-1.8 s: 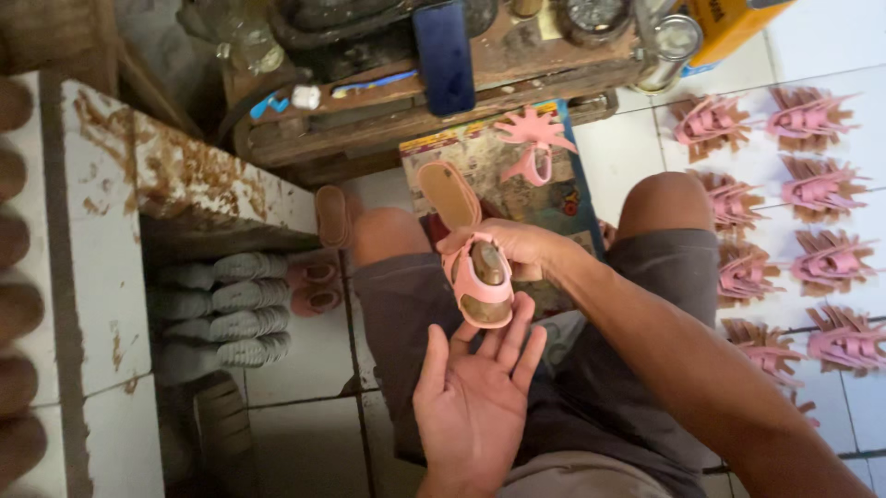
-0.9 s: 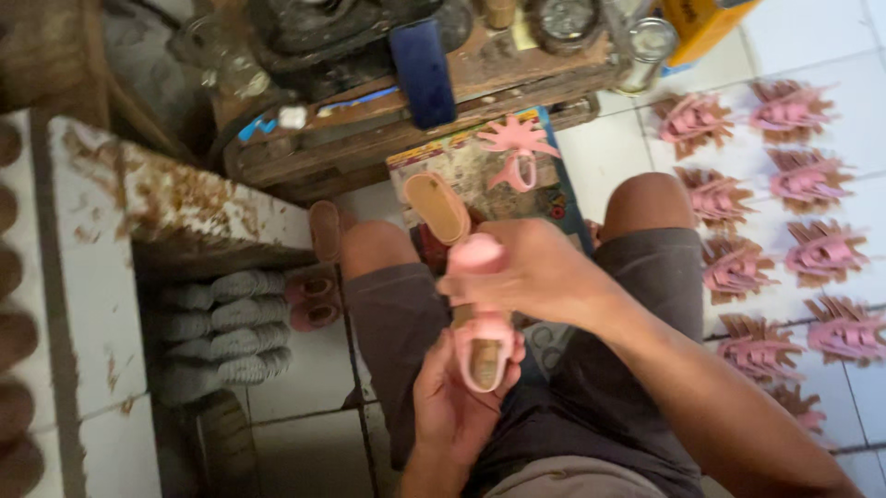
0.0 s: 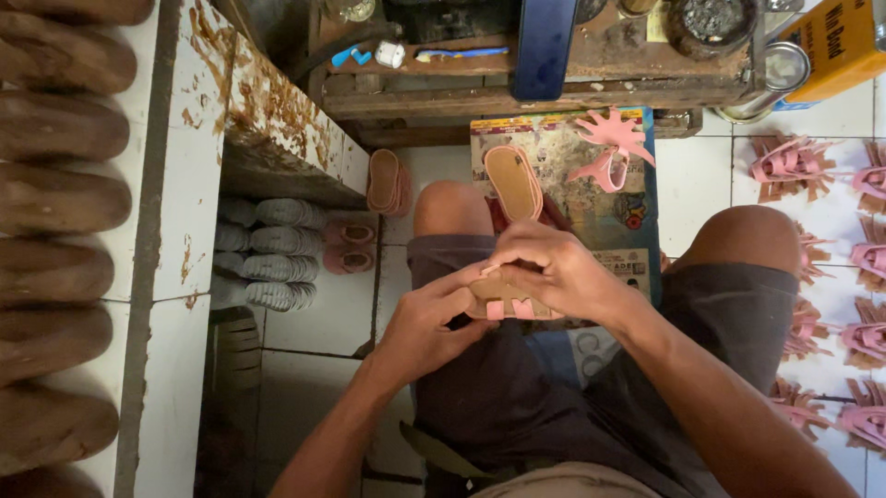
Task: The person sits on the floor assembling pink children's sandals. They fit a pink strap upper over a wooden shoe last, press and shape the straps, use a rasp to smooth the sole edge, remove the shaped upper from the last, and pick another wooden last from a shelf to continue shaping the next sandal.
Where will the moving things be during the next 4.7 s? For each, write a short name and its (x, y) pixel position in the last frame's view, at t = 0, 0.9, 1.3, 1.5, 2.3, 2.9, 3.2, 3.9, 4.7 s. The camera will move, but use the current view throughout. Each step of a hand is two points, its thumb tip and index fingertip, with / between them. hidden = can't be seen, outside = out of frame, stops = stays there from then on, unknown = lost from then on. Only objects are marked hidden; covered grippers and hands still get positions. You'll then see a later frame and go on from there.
pink sandal on wooden last: (509, 297) (519, 271) (564, 259) (568, 257) (543, 274) (567, 261) (583, 263) (514, 282) (477, 290)
left hand: (491, 325)/(478, 314) (501, 314)/(464, 307) (554, 328)/(491, 258) (551, 320)/(527, 236) (522, 323)/(501, 256) (536, 293)/(547, 232) (540, 293)/(557, 224) (485, 264)/(512, 234) (484, 280)/(483, 261)
right hand: (501, 275)/(493, 266) (588, 274)/(588, 235) (558, 316)/(568, 236) (566, 331)/(569, 233) (556, 328)/(568, 234) (541, 355)/(611, 232) (553, 356)/(624, 232) (541, 289)/(525, 230) (500, 279)/(487, 251)

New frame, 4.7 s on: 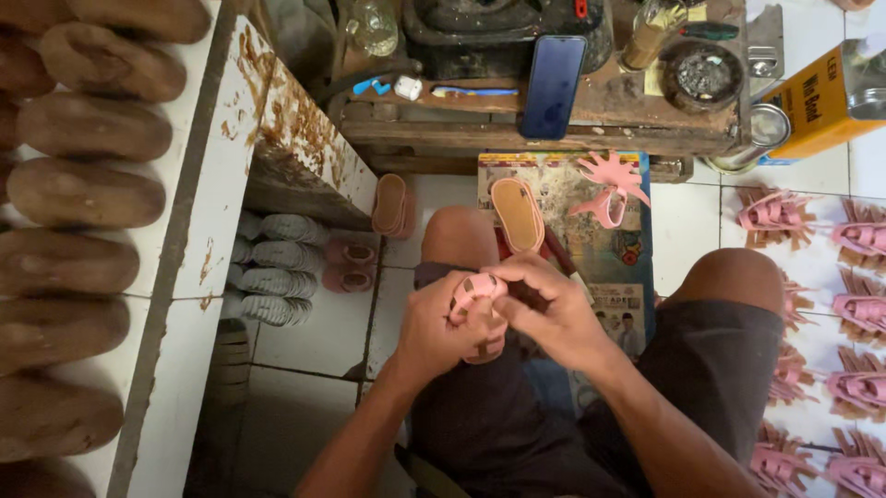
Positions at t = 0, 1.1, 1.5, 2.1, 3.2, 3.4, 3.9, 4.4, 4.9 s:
pink sandal on wooden last: (479, 313) (522, 333) (552, 346) (570, 345) (567, 328) (571, 325) (588, 391) (587, 386) (583, 381)
dark red tubular rasp: (561, 257) (561, 255) (587, 255) (634, 301) (639, 349) (637, 346) (697, 323) (695, 313) (677, 304)
left hand: (487, 303)/(486, 284) (509, 327)/(522, 266) (549, 339)/(550, 261) (570, 304)/(573, 265) (561, 320)/(538, 244) (571, 329)/(531, 244) (567, 363)/(612, 346) (593, 371)/(600, 331) (593, 366)/(592, 337)
right hand: (502, 303)/(492, 275) (564, 270)/(570, 247) (601, 273)/(591, 266) (633, 338)/(617, 313) (608, 378)/(574, 354) (622, 378)/(583, 342) (647, 356)/(639, 322) (640, 346)/(636, 313) (629, 337)/(626, 307)

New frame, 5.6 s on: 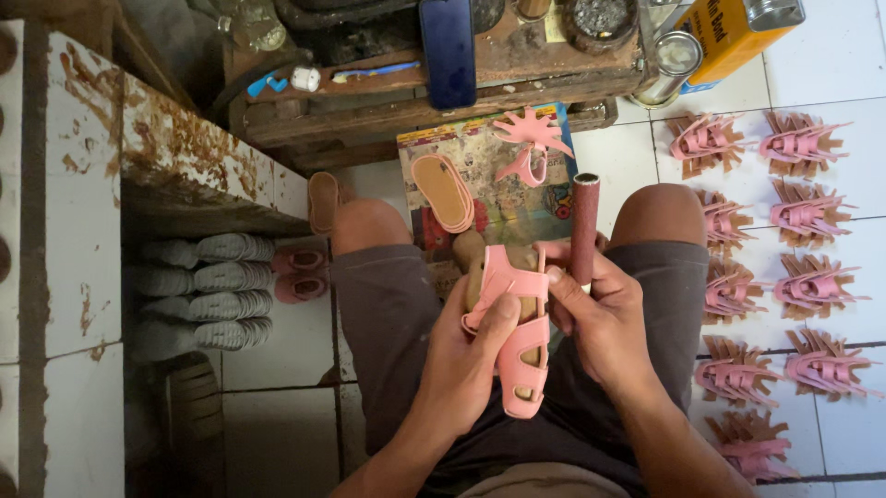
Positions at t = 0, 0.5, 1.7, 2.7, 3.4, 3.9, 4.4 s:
pink sandal on wooden last: (514, 326) (504, 320) (450, 265) (466, 266) (499, 330) (308, 325) hidden
dark red tubular rasp: (583, 232) (576, 227) (492, 239) stops
left hand: (507, 299)/(513, 281) (507, 312)/(505, 274) (393, 275)/(395, 217) (419, 243)/(446, 205) (491, 407)/(486, 301) (307, 323)/(299, 312) (298, 308)/(296, 310)
right hand: (551, 275)/(541, 253) (566, 269)/(546, 265) (499, 304)/(497, 234) (518, 313)/(505, 331) (547, 287)/(553, 295) (588, 195)/(583, 198) (582, 260)/(594, 259)

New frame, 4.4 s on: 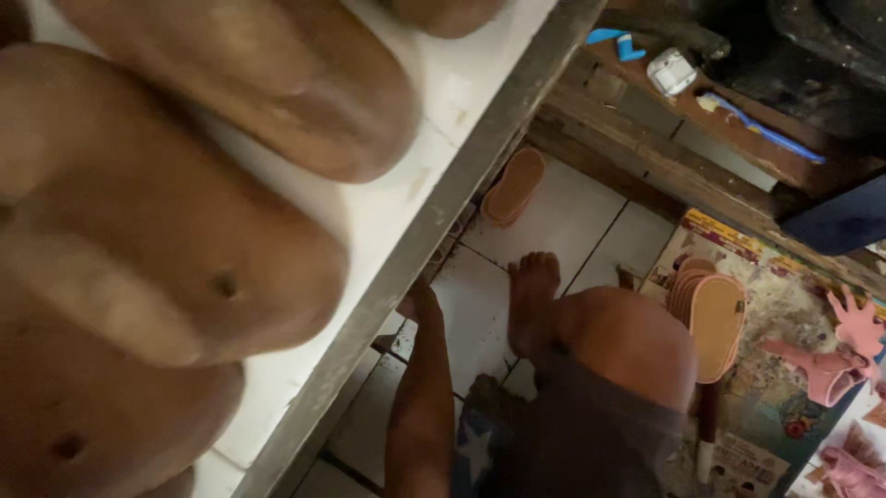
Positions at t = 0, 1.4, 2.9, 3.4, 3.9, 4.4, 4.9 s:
wooden shoe last: hidden outside outside outside (649, 391) outside outside
tan insole with pink edge: (716, 326) (716, 322) outside (795, 496) (660, 404) (834, 476) outside
pink upper with splayed straps: (844, 346) (844, 346) (844, 346) (844, 346) (843, 338) outside outside
left hand: (397, 253)/(391, 250) (721, 319)/(732, 283) outside/(790, 466) outside/(779, 462) (663, 434)/(640, 334) outside/(830, 472) outside
right hand: (718, 434)/(720, 432) outside/(726, 470) outside outside (773, 343)/(816, 321) outside outside

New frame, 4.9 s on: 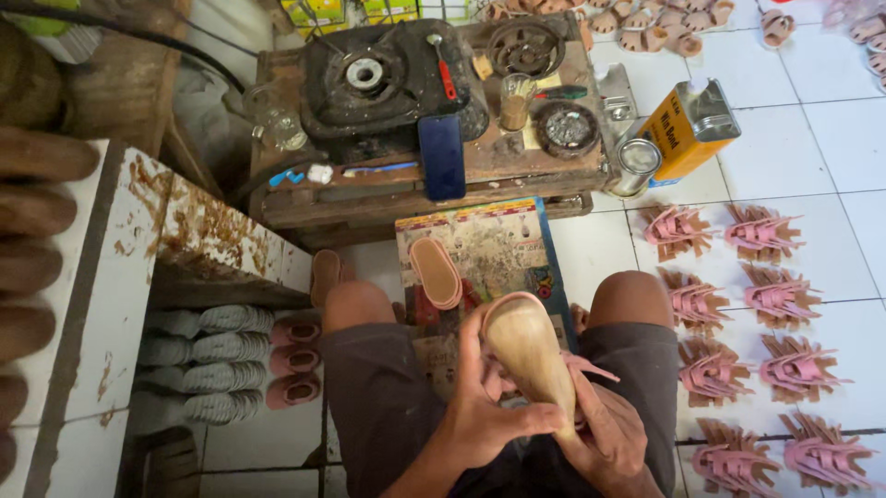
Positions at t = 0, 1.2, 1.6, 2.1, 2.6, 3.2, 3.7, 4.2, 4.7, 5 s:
wooden shoe last: (532, 360) (466, 336) (476, 354) (495, 385) (521, 455) outside outside outside stops
tan insole with pink edge: (512, 307) (455, 343) (473, 354) (496, 369) (520, 384) (523, 495) outside stops
pink upper with splayed straps: (581, 368) (588, 345) (484, 342) (499, 335) (524, 405) outside outside outside outside outside
left hand: (555, 420)/(507, 306) (484, 354)/(443, 295) (526, 394)/(513, 330) (525, 403)/(501, 312) (530, 481)/(520, 374) outside outside outside/(492, 460) outside outside
right hand: (552, 408)/(578, 370) (616, 380)/(619, 375) (521, 404)/(527, 394) (522, 413)/(569, 385) (548, 439)/(546, 427) outside/(552, 461) outside outside outside outside

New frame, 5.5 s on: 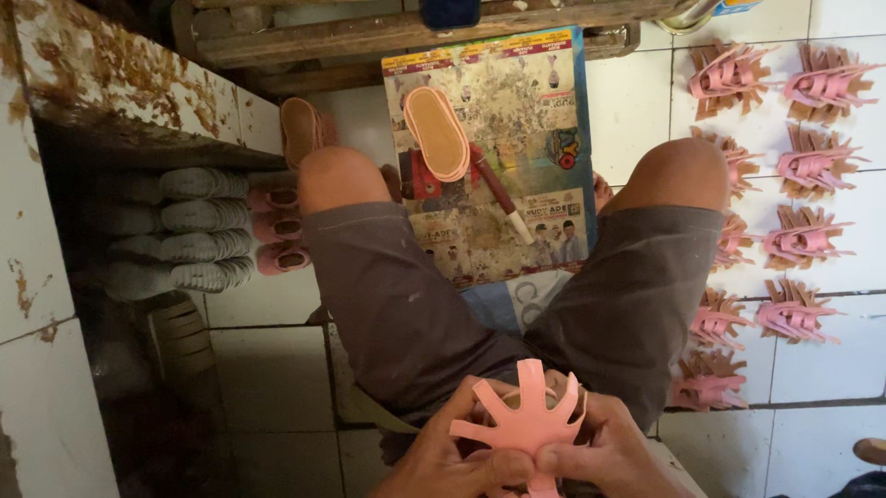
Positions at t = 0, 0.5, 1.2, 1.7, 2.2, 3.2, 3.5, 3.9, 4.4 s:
wooden shoe last: (521, 411) (495, 432) (465, 459) (463, 467) (456, 492) (574, 456) (538, 437) (503, 422) (578, 465)
tan insole with pink edge: (518, 394) (500, 401) (468, 414) hidden hidden (605, 399) (571, 362) (531, 361) (601, 404)
pink upper with splayed straps: (527, 426) (490, 441) (454, 448) (445, 468) (460, 490) (580, 445) (550, 408) (506, 391) (599, 452)
left hand: (521, 450)/(521, 402) (484, 460)/(494, 398) (443, 456)/(424, 390) (436, 474)/(433, 404) (457, 458)/(465, 401) (522, 436)/(518, 434) (493, 396)/(506, 398) (468, 384)/(498, 374) (535, 433)/(540, 443)
right hand: (549, 456)/(524, 412) (529, 465)/(510, 419) (523, 441)/(514, 448) (504, 461)/(495, 458) (508, 491)/(420, 368) (619, 447)/(580, 384) (577, 412)/(554, 361) (523, 417)/(512, 374) (643, 457)/(580, 401)

